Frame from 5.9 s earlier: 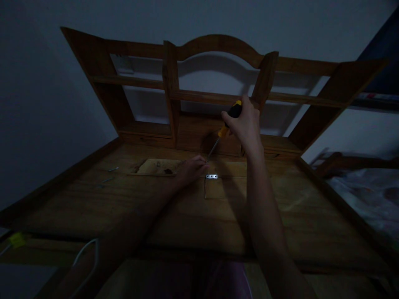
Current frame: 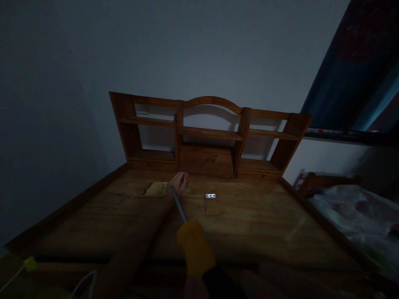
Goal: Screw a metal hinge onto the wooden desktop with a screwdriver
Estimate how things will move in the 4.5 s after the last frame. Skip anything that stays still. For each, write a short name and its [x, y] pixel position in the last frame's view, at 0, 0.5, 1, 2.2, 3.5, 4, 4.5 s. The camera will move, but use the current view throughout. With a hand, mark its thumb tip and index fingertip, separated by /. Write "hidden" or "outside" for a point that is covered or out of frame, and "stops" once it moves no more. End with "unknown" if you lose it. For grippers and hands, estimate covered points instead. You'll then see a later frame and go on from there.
yellow and black screwdriver: hidden hidden [238, 189] [260, 206] [258, 207] stops
long wooden plank: [191, 190] [190, 190] [188, 190] [108, 186] [109, 188] [114, 186] [113, 186]
left hand: [186, 177]/[189, 178] [197, 192]/[196, 183] [198, 197]/[196, 184] [120, 192]/[116, 172] [114, 194]/[112, 183] [116, 192]/[114, 178] [203, 201]/[205, 195]

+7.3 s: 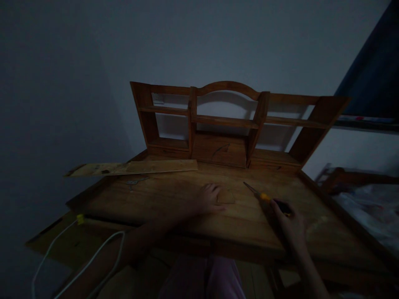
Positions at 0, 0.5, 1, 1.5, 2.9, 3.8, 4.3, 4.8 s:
yellow and black screwdriver: [266, 199] [266, 200] [263, 201] [215, 187] [160, 182] [166, 184] [170, 175] [160, 177]
small wooden block: [224, 197] [200, 199] [143, 195] [137, 188] stops
left hand: [224, 209]/[222, 190] [199, 203]/[198, 191] [146, 197]/[143, 187] [138, 191]/[136, 183] [137, 183]/[138, 178] [170, 187]/[171, 181] [179, 177]/[184, 168] [207, 175]/[206, 178]
right hand: [273, 202]/[273, 201] [274, 202]/[273, 202] [265, 205]/[269, 204] [216, 190]/[216, 188] [187, 179]/[187, 176] [226, 179]/[223, 181] [228, 179]/[225, 181] [231, 178]/[231, 183]

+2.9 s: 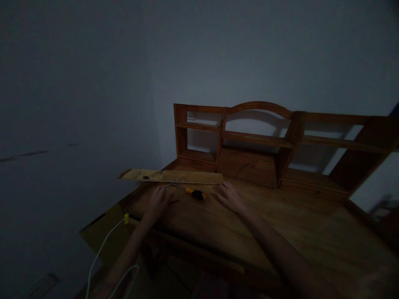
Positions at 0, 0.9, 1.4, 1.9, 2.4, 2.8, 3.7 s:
yellow and black screwdriver: [190, 192] [195, 195] [198, 186] [190, 187] stops
left hand: [171, 191]/[172, 185] [198, 198]/[198, 192] [207, 189]/[211, 180] [233, 190]/[232, 194] [235, 190]/[233, 191] [247, 197]/[247, 198] [250, 203]/[247, 203]
right hand: [216, 193]/[215, 190] [255, 197]/[252, 199] [257, 197]/[253, 199] [260, 197]/[260, 203] [256, 198]/[257, 205] [250, 198]/[248, 205] [247, 201]/[246, 207]

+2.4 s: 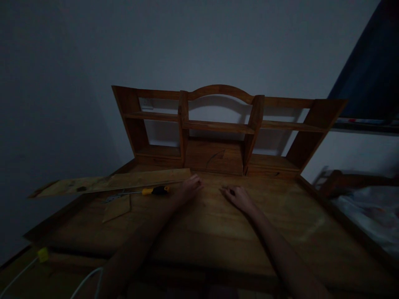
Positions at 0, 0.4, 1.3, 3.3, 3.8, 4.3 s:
long wooden plank: [117, 181] [117, 181] [117, 181] [110, 183] [100, 170] [171, 207]
left hand: [203, 185]/[200, 186] [213, 190]/[214, 191] [217, 196]/[214, 197] [142, 188]/[137, 175] [135, 177]/[128, 162] [195, 214]/[193, 188]
right hand: [223, 189]/[225, 196] [216, 192]/[216, 198] [214, 195]/[215, 200] [230, 185]/[230, 189] [230, 182]/[232, 181] [258, 196]/[260, 176]

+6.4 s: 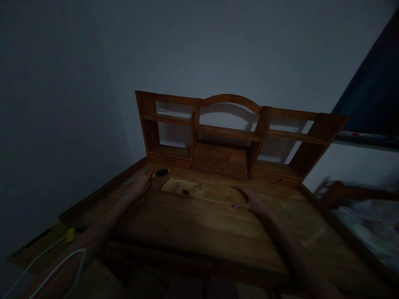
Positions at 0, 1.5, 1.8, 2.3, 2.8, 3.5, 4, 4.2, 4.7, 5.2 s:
silver metal hinge: [132, 191] [132, 191] [132, 191] [132, 191] [130, 188] [128, 185] [207, 183] [230, 189] stops
left hand: [148, 182]/[155, 175] [155, 175]/[160, 168] [155, 177]/[159, 172] unknown
right hand: [235, 206]/[233, 187] [239, 193]/[235, 193] [239, 193]/[235, 193] [237, 193]/[235, 193] [238, 193]/[236, 193] [238, 193]/[235, 193] [235, 194]/[233, 189] [230, 196]/[230, 188] stops

